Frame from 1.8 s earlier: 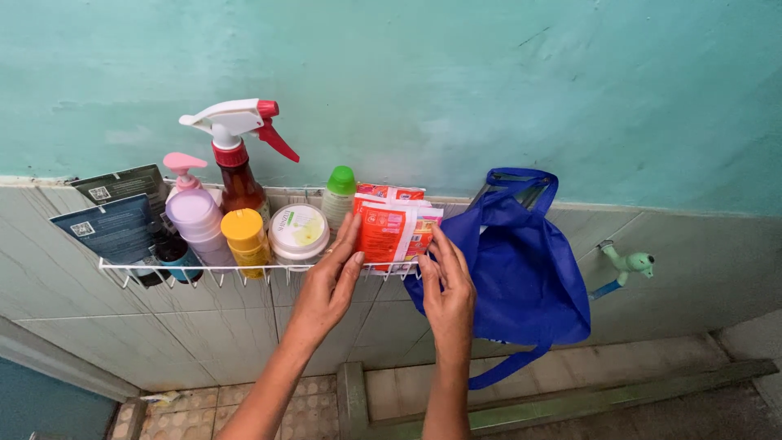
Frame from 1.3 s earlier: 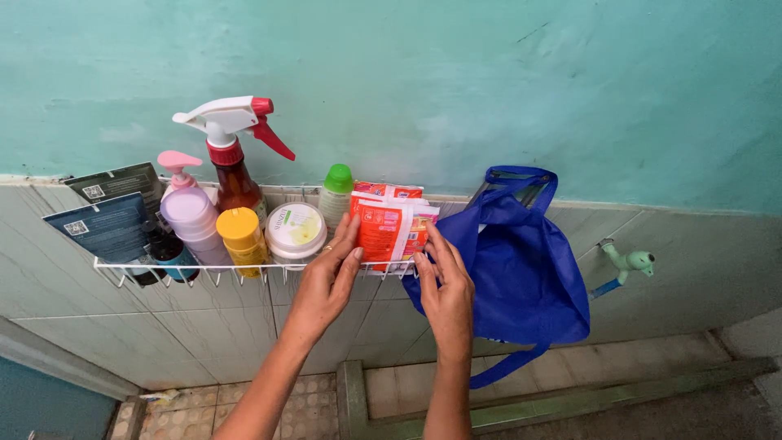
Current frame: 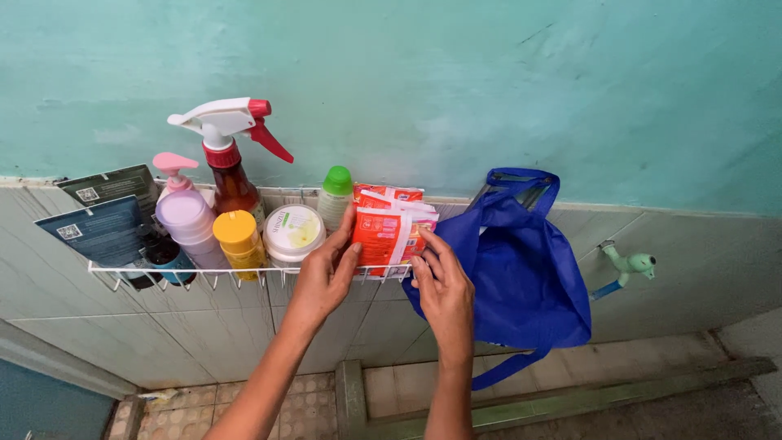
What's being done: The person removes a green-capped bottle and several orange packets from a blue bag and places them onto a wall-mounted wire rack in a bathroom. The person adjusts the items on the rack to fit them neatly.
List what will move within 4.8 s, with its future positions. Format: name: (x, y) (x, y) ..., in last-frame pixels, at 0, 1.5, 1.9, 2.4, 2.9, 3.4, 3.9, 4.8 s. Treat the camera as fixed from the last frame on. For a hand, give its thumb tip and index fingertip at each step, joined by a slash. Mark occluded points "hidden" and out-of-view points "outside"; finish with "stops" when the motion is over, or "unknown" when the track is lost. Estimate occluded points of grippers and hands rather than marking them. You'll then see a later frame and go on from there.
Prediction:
left hand: (359, 247)/(358, 209) (362, 252)/(347, 214) (359, 250)/(346, 211) (362, 246)/(340, 210) (366, 246)/(346, 208) (364, 249)/(346, 208) (366, 251)/(357, 196) (364, 250)/(361, 212)
right hand: (415, 261)/(420, 231) (430, 242)/(452, 210) (431, 237)/(450, 207) (456, 232)/(469, 204) (450, 213)/(449, 186) (442, 191)/(429, 179) (419, 197)/(412, 188) (428, 196)/(420, 195)

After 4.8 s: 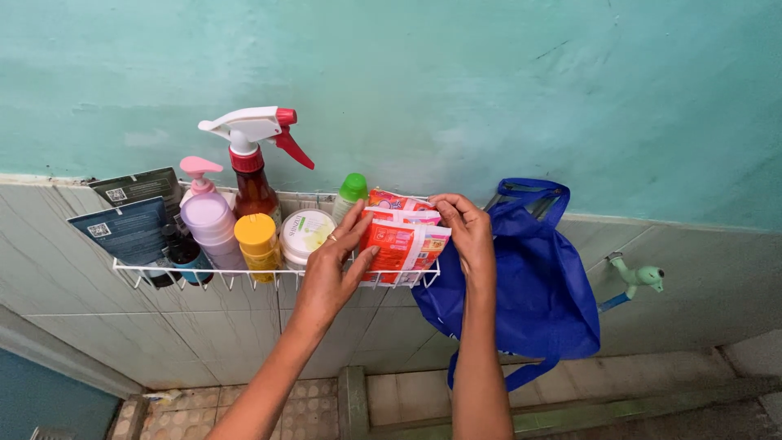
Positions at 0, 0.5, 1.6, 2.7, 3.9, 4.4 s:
left hand: (377, 251)/(375, 215) (373, 252)/(366, 207) (372, 265)/(367, 225) (374, 276)/(374, 236) (365, 283)/(364, 245) (377, 281)/(374, 242)
right hand: (439, 202)/(431, 201) (467, 208)/(465, 188) (444, 255)/(459, 220) (443, 274)/(449, 243) (435, 278)/(443, 245) (437, 275)/(442, 244)

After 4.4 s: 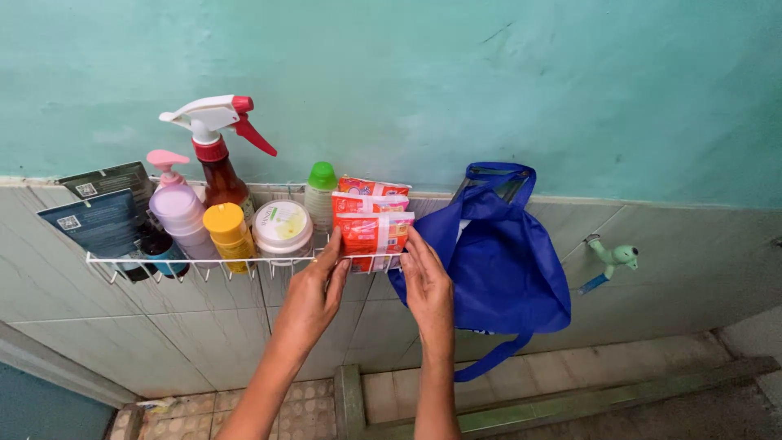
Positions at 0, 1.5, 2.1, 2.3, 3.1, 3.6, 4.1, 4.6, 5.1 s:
left hand: (346, 266)/(342, 227) (357, 264)/(344, 225) (349, 270)/(331, 227) (347, 270)/(335, 230) (346, 280)/(342, 233) (348, 280)/(348, 238) (340, 282)/(344, 242) (335, 282)/(346, 246) (338, 284)/(349, 246)
right hand: (406, 258)/(410, 228) (397, 249)/(418, 214) (407, 254)/(427, 219) (402, 255)/(414, 220) (395, 254)/(403, 222) (385, 240)/(384, 212) (392, 253)/(400, 225) (382, 261)/(390, 229) (375, 256)/(389, 223)

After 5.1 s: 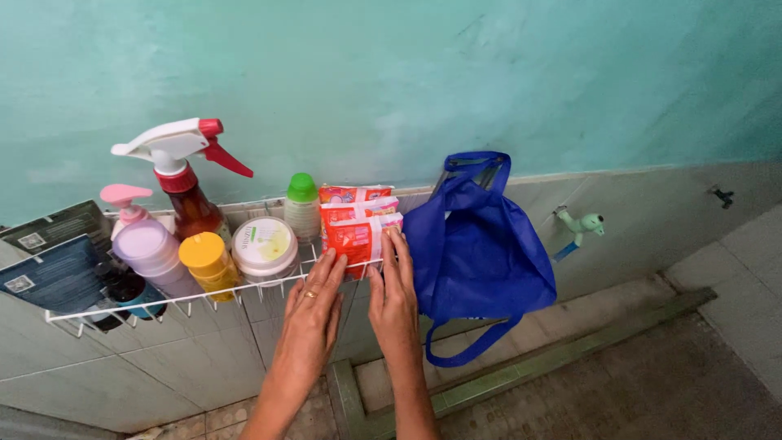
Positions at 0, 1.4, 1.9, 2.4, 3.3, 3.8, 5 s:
left hand: (337, 300)/(345, 261) (341, 288)/(337, 248) (341, 288)/(335, 249) (339, 282)/(333, 243) (350, 291)/(344, 255) (361, 297)/(364, 265) (429, 296)/(414, 275)
right hand: (375, 269)/(385, 233) (383, 265)/(382, 232) (377, 267)/(373, 233) (395, 268)/(388, 235) (464, 255)/(459, 228) (488, 248)/(482, 223) (462, 246)/(452, 230)

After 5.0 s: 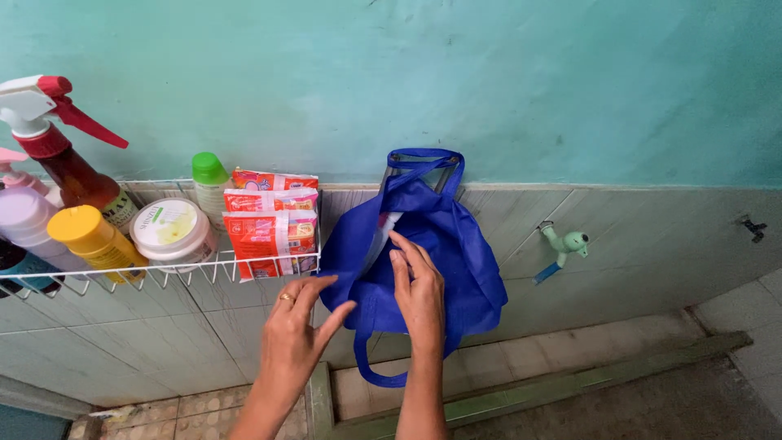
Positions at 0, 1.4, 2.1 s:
left hand: (350, 306)/(334, 280) (317, 285)/(317, 263) (318, 287)/(317, 264)
right hand: (397, 254)/(391, 235) (398, 243)/(379, 219) (410, 243)/(393, 228)

